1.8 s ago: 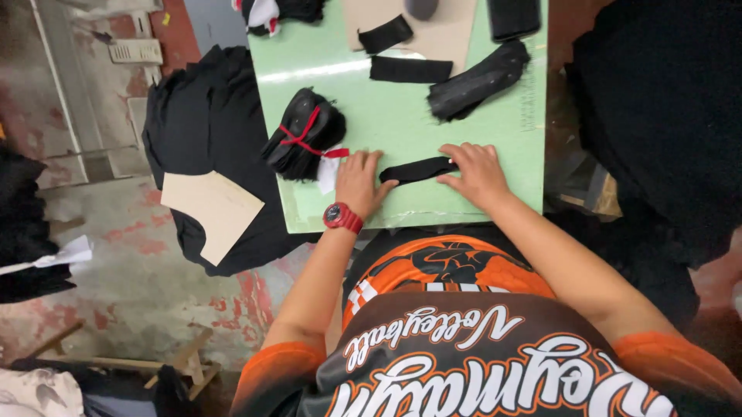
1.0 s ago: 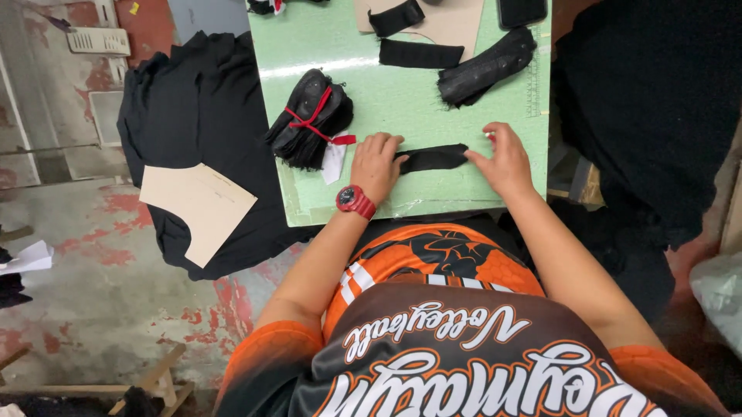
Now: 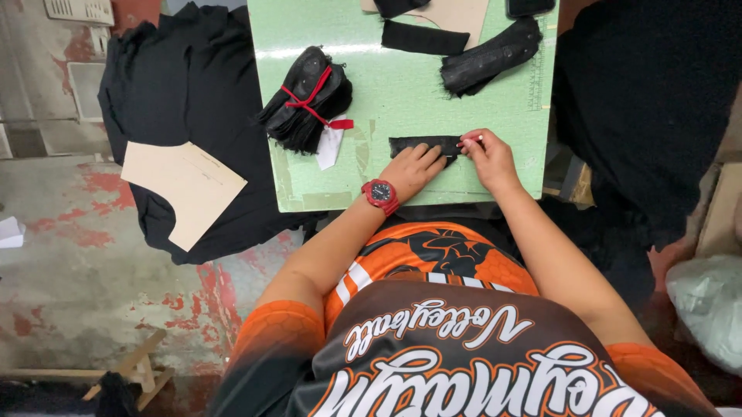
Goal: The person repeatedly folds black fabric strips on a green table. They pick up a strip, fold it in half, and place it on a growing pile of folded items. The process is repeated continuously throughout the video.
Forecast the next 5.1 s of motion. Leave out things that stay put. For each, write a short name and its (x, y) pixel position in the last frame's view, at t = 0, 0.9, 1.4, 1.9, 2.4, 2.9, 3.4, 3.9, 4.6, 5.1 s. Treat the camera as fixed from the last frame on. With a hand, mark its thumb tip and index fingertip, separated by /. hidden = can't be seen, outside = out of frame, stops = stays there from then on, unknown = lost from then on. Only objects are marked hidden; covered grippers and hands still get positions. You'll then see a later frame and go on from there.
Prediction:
small red marking pencil: (471, 140) (489, 112) (409, 137) (433, 130) (412, 136) (404, 133) (413, 137) (408, 136) (425, 134) (450, 131)
left hand: (436, 163)/(445, 158) (431, 172)/(446, 158) (442, 195)/(440, 170) (438, 195)/(444, 160) stops
right hand: (467, 140)/(462, 137) (490, 105)/(489, 109) (403, 141)/(401, 138) (427, 132)/(428, 132) (405, 140)/(404, 135) (395, 135)/(404, 134) (408, 140)/(406, 136) (401, 140)/(400, 134) (418, 137)/(419, 134) (442, 129)/(443, 129)

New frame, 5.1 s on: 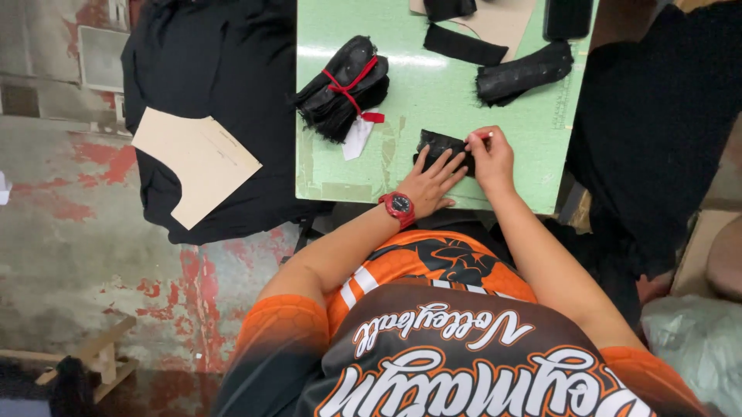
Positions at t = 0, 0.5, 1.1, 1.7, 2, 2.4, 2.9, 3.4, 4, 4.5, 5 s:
black fabric strip: (454, 145) (451, 148) (454, 145) (487, 125) (527, 81) (515, 76) hidden hidden hidden hidden hidden
black fabric strip: (446, 166) (443, 168) (443, 166) (447, 161) (447, 161) (447, 161) (447, 161) (446, 165) (449, 161) (454, 161) (506, 165)
black fabric strip: (465, 46) (465, 46) (465, 46) (465, 46) (465, 46) (465, 48) (462, 69) (436, 107) stops
small red marking pencil: (480, 138) (474, 144) (507, 137) (516, 125) (573, 71) hidden hidden hidden (481, 171) (490, 170) (568, 157)
left hand: (455, 200)/(468, 168) (439, 198)/(453, 169) (439, 198)/(454, 168) (476, 133)/(480, 112) (502, 81)/(502, 72) (460, 63)/(465, 45) (433, 78)/(439, 69) (429, 178)/(431, 164) (429, 170)/(424, 160) (429, 157)/(417, 153) (478, 169)/(469, 158)
right hand: (473, 135)/(473, 136) (465, 145)/(467, 143) (504, 134)/(501, 137) (509, 128)/(518, 125) (555, 77)/(570, 69) (516, 62)/(515, 47) (503, 70)/(507, 71) (472, 182)/(461, 169) (472, 169)/(476, 168) (479, 171)/(488, 168) (535, 169)/(567, 155)

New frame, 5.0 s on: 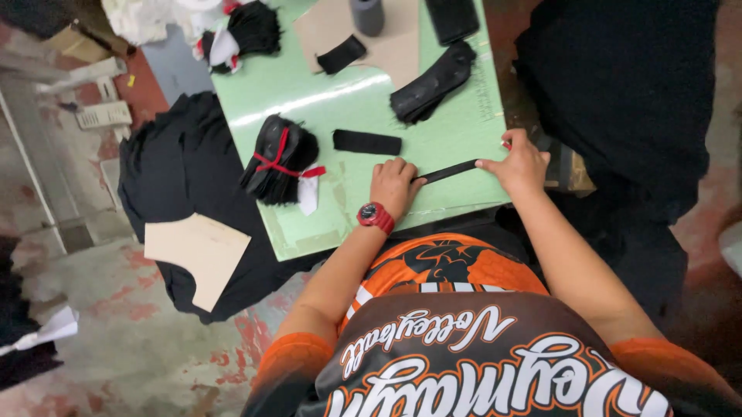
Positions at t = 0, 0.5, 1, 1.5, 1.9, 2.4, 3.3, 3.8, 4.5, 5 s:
black fabric strip: (449, 171) (481, 150) (482, 146) (475, 146) (430, 175) (402, 181) (398, 181) stops
small red marking pencil: (507, 142) (518, 142) (502, 138) (509, 138) (452, 167) (460, 145) (444, 150) (382, 186) (377, 187) (391, 183)
left hand: (426, 183)/(413, 177) (464, 155)/(456, 150) (476, 147)/(468, 145) (455, 155)/(445, 153) (409, 184)/(403, 183) (395, 196)/(395, 179) (419, 215)/(425, 181) (378, 235)/(378, 204) stops
right hand: (479, 165)/(506, 141) (501, 148)/(504, 143) (492, 140)/(496, 138) (502, 142)/(509, 141) (450, 177)/(453, 165) (461, 149)/(458, 144) (439, 144)/(441, 146) (376, 189)/(376, 185) (366, 192)/(375, 186) (382, 184)/(384, 182)

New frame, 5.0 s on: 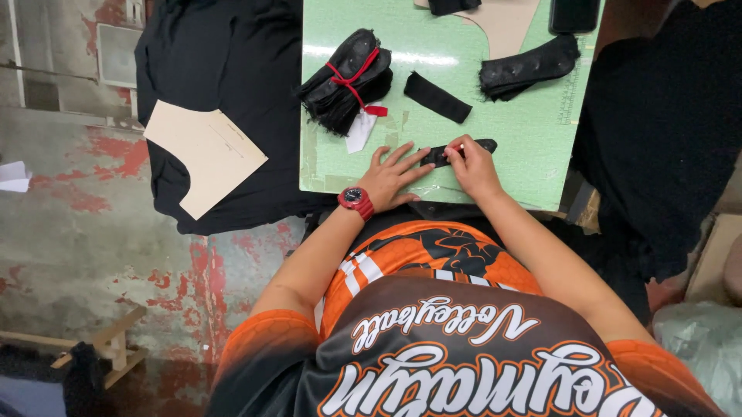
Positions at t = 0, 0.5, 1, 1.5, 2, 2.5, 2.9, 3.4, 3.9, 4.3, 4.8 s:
black fabric strip: (457, 152) (457, 151) (456, 151) (459, 151) (524, 88) (532, 70) hidden hidden hidden hidden hidden
black fabric strip: (437, 97) (437, 97) (437, 97) (437, 97) (437, 97) (439, 108) (458, 146) (452, 148) (453, 148) (450, 142) (451, 142)
small red marking pencil: (454, 151) (447, 150) (478, 144) (517, 133) (565, 85) (522, 121) (492, 145) (497, 149) (493, 146) (490, 144) (492, 136)
left hand: (419, 199)/(434, 166) (419, 198)/(429, 167) (418, 198)/(427, 168) (425, 157)/(420, 141) (495, 101)/(484, 97) (438, 131)/(441, 112) (436, 150)/(429, 145) (426, 158)/(417, 146) (425, 153)/(420, 146) (423, 144)/(418, 142) (423, 142)/(417, 140)
right hand: (446, 149)/(448, 148) (439, 150)/(450, 151) (470, 143)/(473, 143) (519, 133)/(511, 132) (550, 85)/(564, 83) (469, 123)/(467, 121) (485, 149)/(486, 144) (483, 155)/(487, 144) (477, 162)/(479, 152) (482, 148)/(486, 145) (482, 141)/(489, 141)

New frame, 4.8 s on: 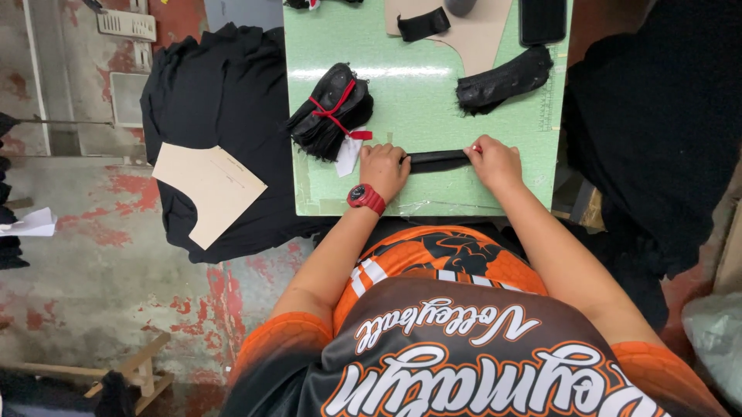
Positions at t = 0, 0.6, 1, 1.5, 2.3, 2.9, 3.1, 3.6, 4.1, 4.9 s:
black fabric strip: (437, 156) (435, 157) (440, 161) (454, 160) (546, 152) (538, 146) (471, 159) (444, 161) (437, 144) (434, 143)
black fabric strip: (437, 166) (435, 167) (438, 171) (449, 168) (537, 160) (530, 155) (466, 167) (442, 169) (455, 169) (455, 169)
small red marking pencil: (477, 147) (478, 152) (476, 156) (485, 159) (547, 149) (560, 142) (552, 139) (533, 132) (512, 124) (469, 140)
left hand: (408, 160)/(403, 159) (407, 161)/(397, 151) (410, 164)/(401, 159) (431, 159)/(423, 158) (555, 146)/(549, 145) (526, 145)/(524, 146) (445, 159)/(440, 159) (424, 169)/(421, 164) (421, 144)/(416, 121) (445, 178)/(460, 147)
right hand: (467, 153)/(474, 152) (465, 156)/(480, 147) (464, 165)/(474, 152) (476, 168)/(484, 160) (545, 148)/(547, 150) (553, 144)/(558, 143) (500, 160)/(506, 159) (466, 169)/(473, 162) (499, 129)/(509, 125) (463, 143)/(467, 140)

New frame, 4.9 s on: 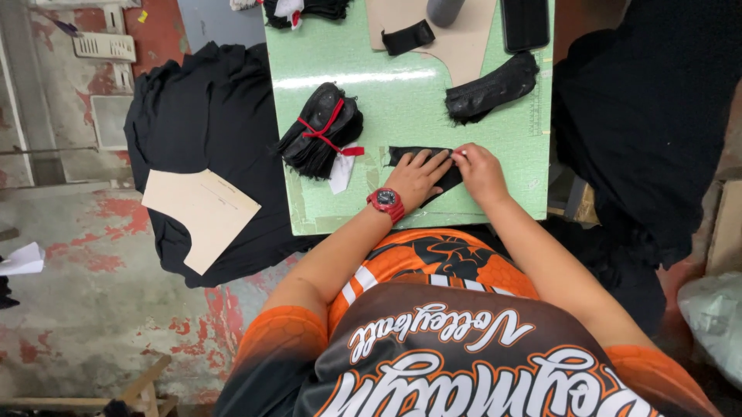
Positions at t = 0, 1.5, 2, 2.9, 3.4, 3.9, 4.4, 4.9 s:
black fabric strip: (424, 156) (416, 153) (414, 152) (426, 152) (471, 111) (493, 89) hidden hidden
black fabric strip: (442, 184) (442, 184) (442, 184) (442, 184) (442, 184) (456, 178) (458, 178) (463, 175)
small red marking pencil: (459, 152) (430, 146) (425, 142) (486, 134) (515, 103) (504, 137) (495, 166) (500, 166)
left hand: (438, 190)/(451, 160) (394, 195)/(399, 164) (394, 195)/(400, 164) (403, 162)/(400, 144) (447, 124)/(436, 123) (456, 200)/(449, 183) (451, 195)/(441, 175) (447, 191)/(440, 179)
right hand: (453, 155)/(457, 151) (423, 145)/(427, 148) (416, 142)/(428, 147) (486, 131)/(482, 136) (503, 109)/(509, 107) (493, 168)/(479, 164) (489, 171)/(490, 166) (493, 168)/(498, 166)

